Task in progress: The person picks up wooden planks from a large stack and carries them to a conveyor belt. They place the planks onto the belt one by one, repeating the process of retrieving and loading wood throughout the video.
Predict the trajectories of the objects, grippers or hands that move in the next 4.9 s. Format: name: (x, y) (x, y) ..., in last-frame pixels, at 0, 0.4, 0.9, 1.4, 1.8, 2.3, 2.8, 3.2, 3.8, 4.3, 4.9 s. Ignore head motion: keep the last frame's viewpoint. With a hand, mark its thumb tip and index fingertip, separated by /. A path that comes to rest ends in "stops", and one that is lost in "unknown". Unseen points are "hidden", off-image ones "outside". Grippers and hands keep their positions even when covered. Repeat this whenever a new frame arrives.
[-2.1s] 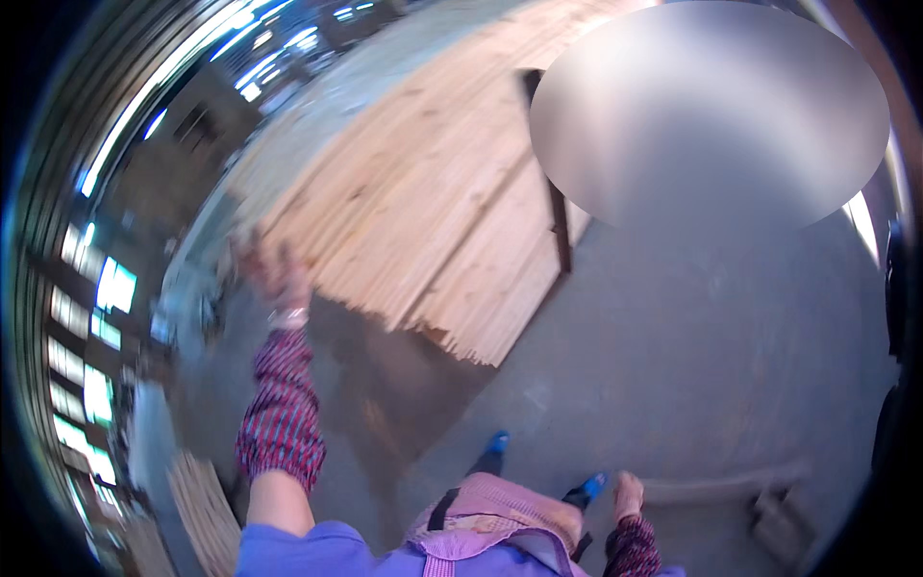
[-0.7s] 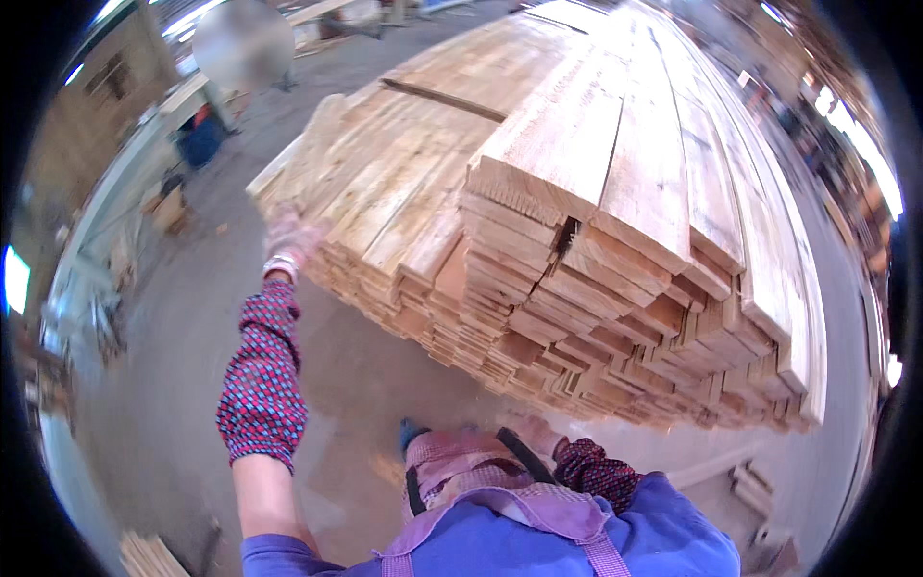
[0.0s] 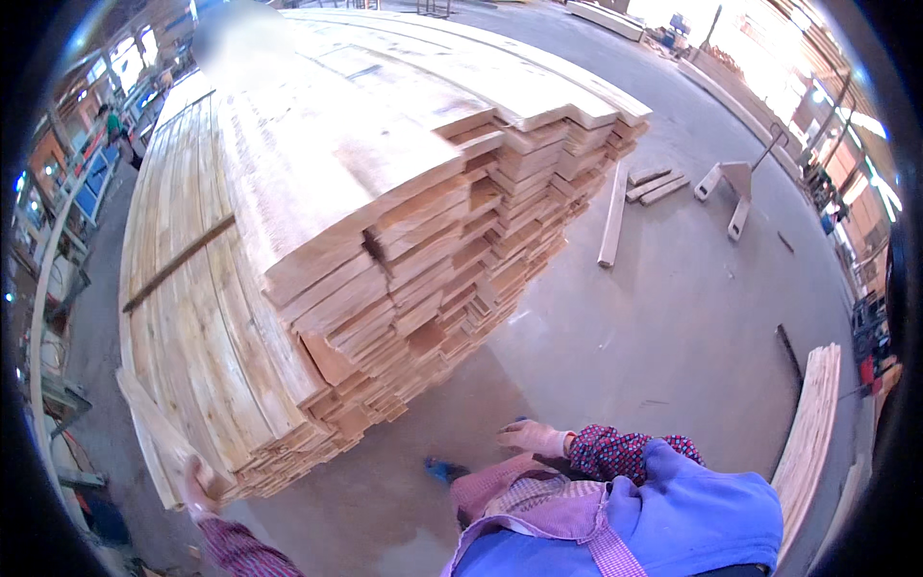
short thick wooden block: (166, 433) (322, 506) (583, 173) (635, 151) (618, 80) (455, 79) (459, 71) (484, 112) (485, 61) (396, 10) (370, 8)
left hand: (194, 470)/(187, 461) (439, 539)/(399, 535) (611, 406)/(593, 369) (641, 167)/(623, 124) (622, 172)/(643, 147) (643, 185)/(651, 163) (682, 215)/(684, 217) (668, 207)/(669, 208) (478, 32)/(452, 10) (414, 27)/(401, 22) (405, 48)/(399, 45)
right hand: (500, 441)/(495, 435) (456, 489)/(416, 459) (687, 335)/(668, 225) (643, 190)/(632, 169) (620, 94)/(613, 85) (491, 109)/(468, 95) (495, 90)/(482, 74) (518, 131)/(492, 120) (492, 65)/(488, 62) (398, 20)/(404, 15) (369, 13)/(367, 13)

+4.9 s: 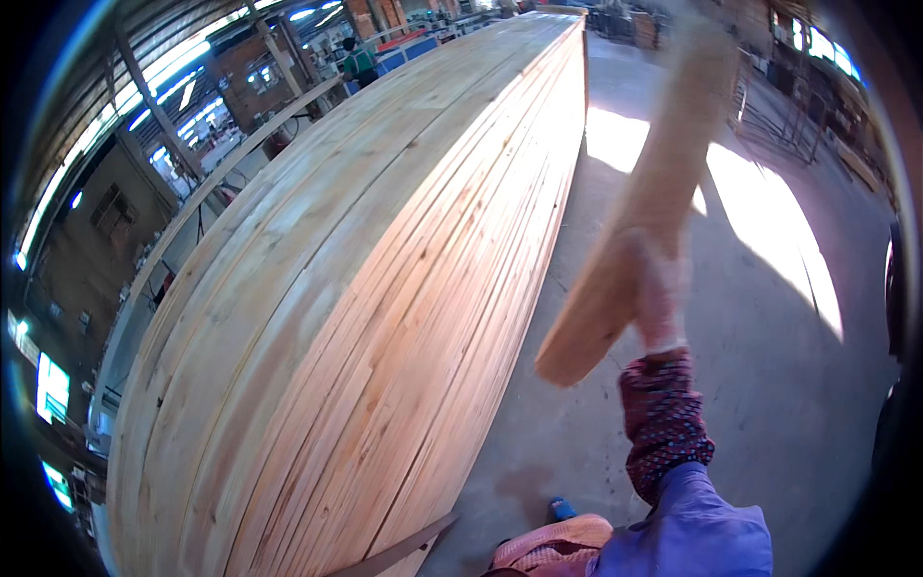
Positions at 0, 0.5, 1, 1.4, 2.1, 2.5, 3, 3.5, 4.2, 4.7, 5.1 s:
short thick wooden block: (649, 209) (503, 158) (603, 141) (677, 78) (590, 47) (570, 37) (586, 77) (590, 223) outside hidden hidden
left hand: outside/(196, 576) (242, 544)/(199, 533) (453, 176)/(421, 151) (418, 227)/(386, 205) (483, 152)/(445, 130) (469, 144)/(446, 135) (523, 131)/(487, 125) (642, 390)/(623, 416) (679, 536)/(681, 528) outside outside
right hand: (625, 238)/(638, 216) (487, 199)/(521, 180) (593, 189)/(592, 182) (667, 96)/(677, 97) (586, 78)/(588, 77) (572, 78)/(584, 67) (573, 84)/(571, 83) (581, 241)/(551, 244) outside outside unknown

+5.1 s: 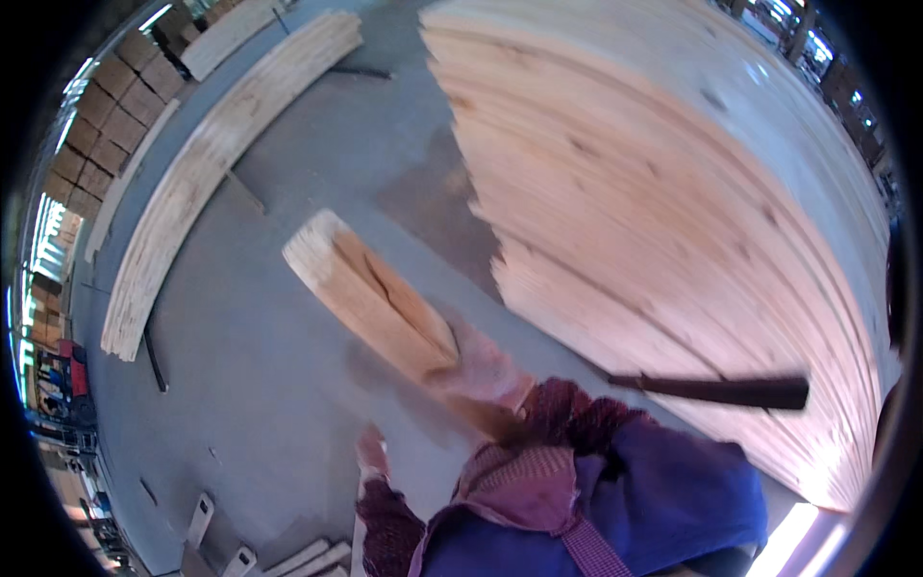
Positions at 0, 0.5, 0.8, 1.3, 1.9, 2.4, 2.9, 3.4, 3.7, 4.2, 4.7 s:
short thick wooden block: (389, 317) (355, 140) (450, 76) (561, 49) (584, 83) outside (714, 35) (731, 59) (733, 43) hidden hidden
left hand: (373, 432)/(372, 426) (376, 396)/(377, 393) (370, 245)/(374, 241) (425, 149)/(434, 147) (490, 79)/(489, 84) (548, 38)/(551, 39) (566, 45)/(565, 49) (630, 33)/(623, 37) (675, 38)/(679, 42) (651, 46)/(648, 47) (730, 33)/(729, 32)
right hand: (435, 377)/(441, 319) (376, 203)/(408, 176) (435, 147)/(472, 129) (544, 78)/(569, 93) (564, 107)/(579, 128) (652, 33)/(675, 51) (724, 73)/(734, 91) (748, 92)/(758, 102) (740, 70)/(748, 75) (744, 53)/(747, 56) (758, 49)/(762, 52)

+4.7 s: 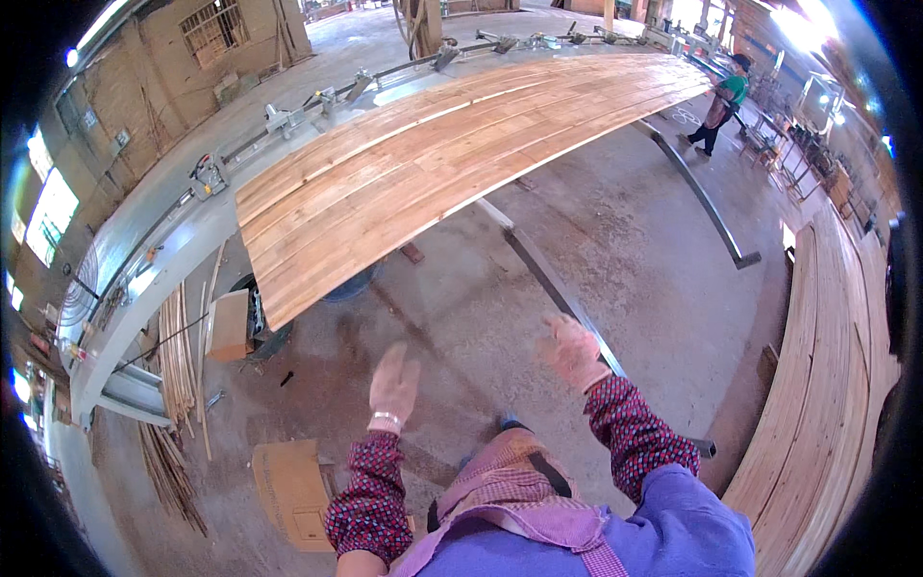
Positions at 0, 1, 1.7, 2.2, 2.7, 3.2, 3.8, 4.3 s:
bundle of long wooden planks: (469, 190) (472, 207) (464, 204) (455, 213) (444, 196) (453, 199) (447, 220) (440, 216)
left hand: (418, 371)/(402, 350) (396, 268)/(386, 253) (394, 276)/(379, 263) (387, 251)/(366, 214) (394, 250)/(367, 218) (400, 251)/(379, 223) (407, 259)/(378, 224) (410, 253)/(380, 216)
right hand: (539, 341)/(544, 318) (480, 177)/(476, 140) (461, 171)/(456, 153) (478, 179)/(481, 181) (439, 171)/(447, 160) (433, 152)/(430, 136) (447, 185)/(447, 180) (433, 269)/(427, 289)

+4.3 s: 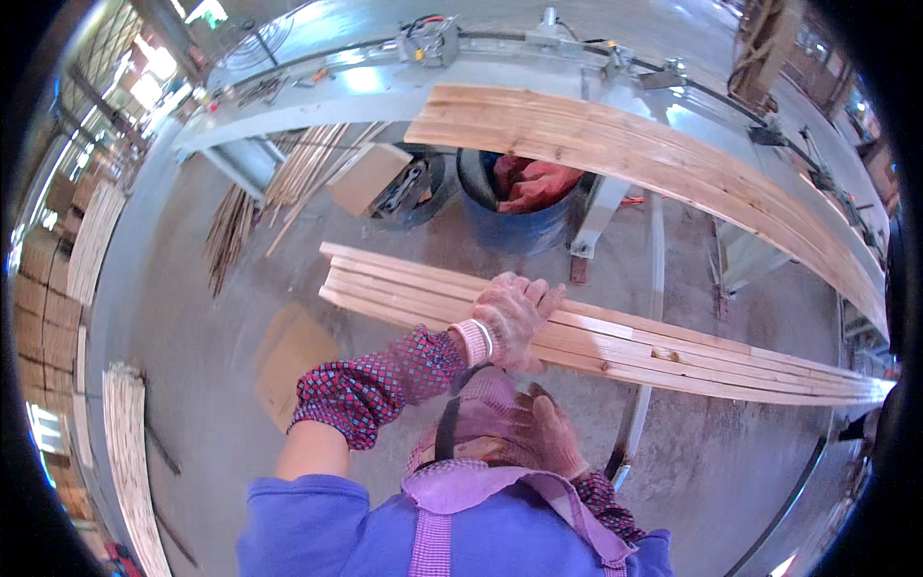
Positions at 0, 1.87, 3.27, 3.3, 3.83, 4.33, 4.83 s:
bundle of long wooden planks: (613, 346) outside hidden hidden hidden hidden hidden
left hand: (541, 365)/(558, 288) outside unknown
right hand: (544, 397)/(525, 396) outside/(347, 559) unknown

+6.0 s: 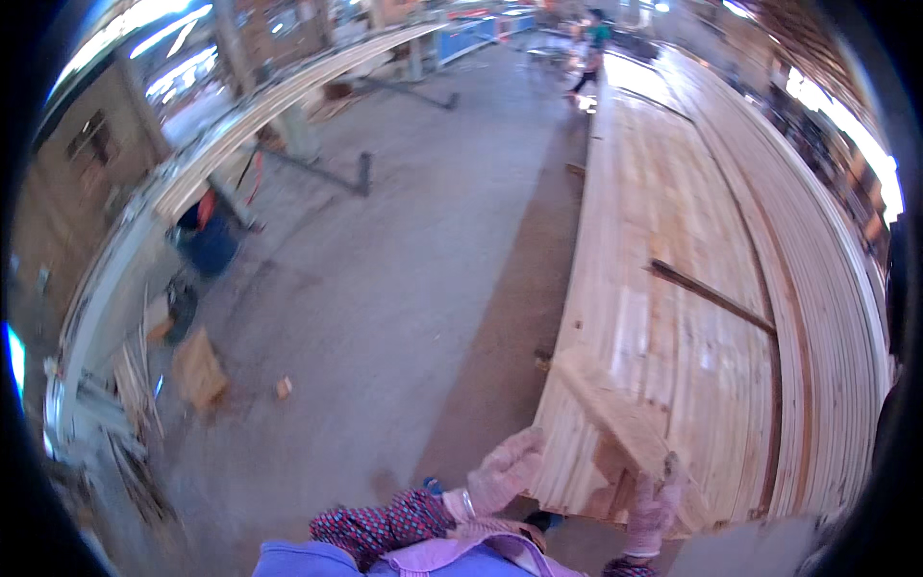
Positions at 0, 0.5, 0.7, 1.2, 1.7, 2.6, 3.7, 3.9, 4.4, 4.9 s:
short thick wooden block: (623, 426) (573, 401) hidden hidden hidden hidden hidden hidden hidden hidden
bundle of long wooden planks: (267, 108) (267, 108) (267, 108) (267, 108) (267, 108) (221, 166) (218, 176) stops
left hand: (537, 457)/(539, 432) (323, 365)/(326, 355) (280, 331)/(278, 324) (240, 285)/(238, 288) (215, 202)/(206, 195) (201, 193)/(199, 193) (201, 183)/(193, 181) stops
right hand: (633, 474)/(662, 456) (379, 372)/(394, 346) (335, 328)/(349, 310) (240, 249)/(244, 240) (246, 207)/(255, 202) (216, 155)/(217, 151) (213, 166)/(210, 165) (216, 159)/(216, 163) (214, 167)/(209, 165) (205, 164)/(203, 163)

